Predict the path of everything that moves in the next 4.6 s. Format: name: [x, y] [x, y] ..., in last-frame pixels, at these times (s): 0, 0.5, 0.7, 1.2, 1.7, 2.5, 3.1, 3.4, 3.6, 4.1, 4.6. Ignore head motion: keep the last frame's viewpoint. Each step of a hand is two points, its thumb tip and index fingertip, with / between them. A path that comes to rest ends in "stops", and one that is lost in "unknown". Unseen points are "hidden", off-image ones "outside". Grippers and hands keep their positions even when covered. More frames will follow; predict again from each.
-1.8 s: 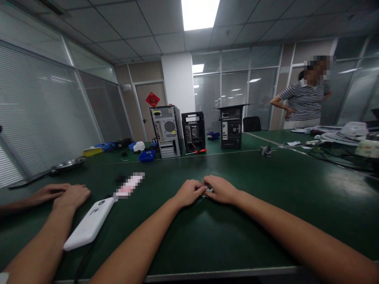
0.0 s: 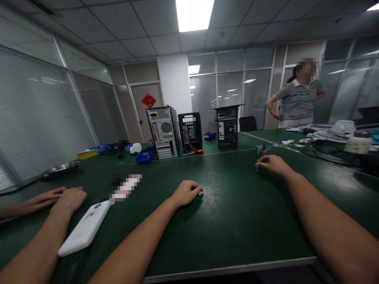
small grey metal block: [257, 168] [256, 167] [256, 167] [256, 166] [256, 167] [255, 166] [256, 167] [256, 168] [255, 167] [244, 164] [205, 188]
right hand: [258, 164]/[258, 164] [256, 163]/[259, 163] [256, 163]/[259, 163] [255, 163]/[259, 164] [255, 162]/[258, 163] [254, 164]/[258, 164] [256, 164]/[259, 166] [255, 164]/[256, 165] [254, 165]/[253, 163] [243, 168]/[240, 160] [205, 192]/[199, 186]

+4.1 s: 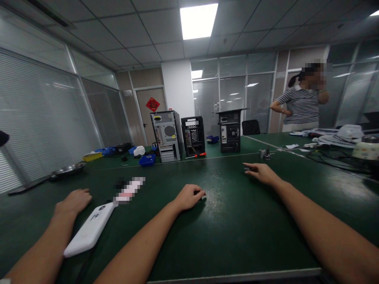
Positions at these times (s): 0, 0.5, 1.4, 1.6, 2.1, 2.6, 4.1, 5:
small grey metal block: [247, 169] [208, 192] [206, 193] [206, 191] [233, 172] [253, 170] [259, 172] [256, 171]
right hand: [247, 172]/[243, 164] [208, 196]/[202, 190] [205, 197]/[202, 191] [204, 194]/[202, 189] [230, 169]/[231, 172] [252, 165]/[251, 168] [257, 167]/[256, 167] [255, 170]/[254, 170]

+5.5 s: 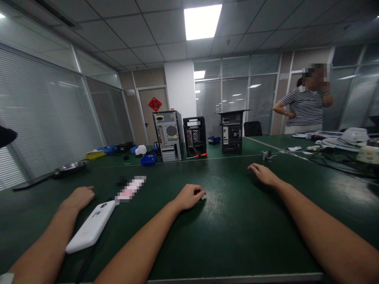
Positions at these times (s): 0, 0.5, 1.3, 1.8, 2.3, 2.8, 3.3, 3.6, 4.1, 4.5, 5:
small grey metal block: [251, 170] [211, 187] [211, 178] [208, 189] [253, 171] [261, 172] [267, 174] stops
right hand: [250, 168]/[248, 169] [211, 193]/[209, 186] [212, 184]/[208, 179] [207, 190]/[206, 188] [252, 169]/[251, 170] [260, 168]/[258, 170] [269, 160]/[270, 159] [269, 169]/[267, 168] [266, 170]/[265, 168] [262, 171]/[268, 173] [263, 172]/[262, 169]

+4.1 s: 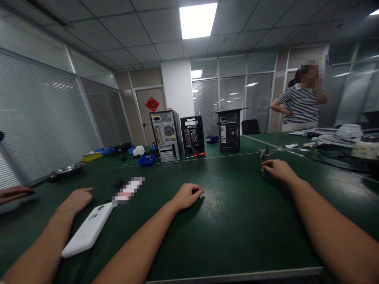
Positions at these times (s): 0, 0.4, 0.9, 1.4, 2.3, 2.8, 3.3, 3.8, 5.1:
small grey metal block: [263, 172] [263, 172] [263, 172] [244, 167] [205, 189] [206, 192] [214, 178] [247, 170] [251, 170]
right hand: [264, 167]/[262, 166] [260, 168]/[265, 170] [261, 170]/[260, 167] [242, 171]/[238, 161] [208, 194]/[199, 185] [204, 196]/[201, 190] [213, 180]/[214, 182] [246, 166]/[245, 169] [251, 168]/[247, 167]

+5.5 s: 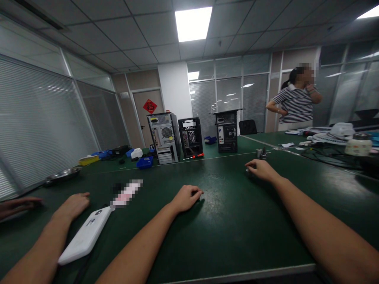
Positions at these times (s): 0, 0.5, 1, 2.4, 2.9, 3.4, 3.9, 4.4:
small grey metal block: [248, 170] [250, 172] [246, 172] [211, 176] [204, 190] [229, 170] [251, 168] [254, 173]
right hand: [248, 168]/[246, 167] [248, 169]/[253, 171] [247, 176]/[243, 170] [212, 181]/[205, 174] [201, 194]/[199, 189] [228, 169]/[227, 169] [250, 166]/[249, 166] [258, 161]/[259, 159]

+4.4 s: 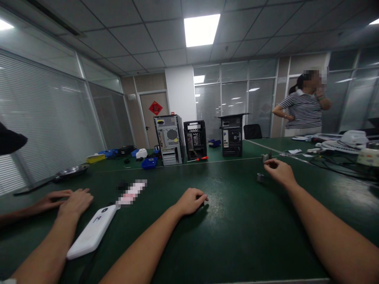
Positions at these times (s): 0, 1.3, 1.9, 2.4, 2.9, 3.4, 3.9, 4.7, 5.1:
small grey metal block: [260, 178] [259, 177] [260, 177] [259, 177] [228, 184] [212, 196] [210, 191] [211, 195] [244, 172]
right hand: [264, 166]/[265, 165] [258, 173]/[261, 174] [259, 175]/[259, 176] [257, 175]/[256, 172] [229, 186]/[222, 180] [212, 201]/[205, 196] [215, 194]/[204, 184] [207, 197]/[207, 195] [242, 170]/[241, 172]

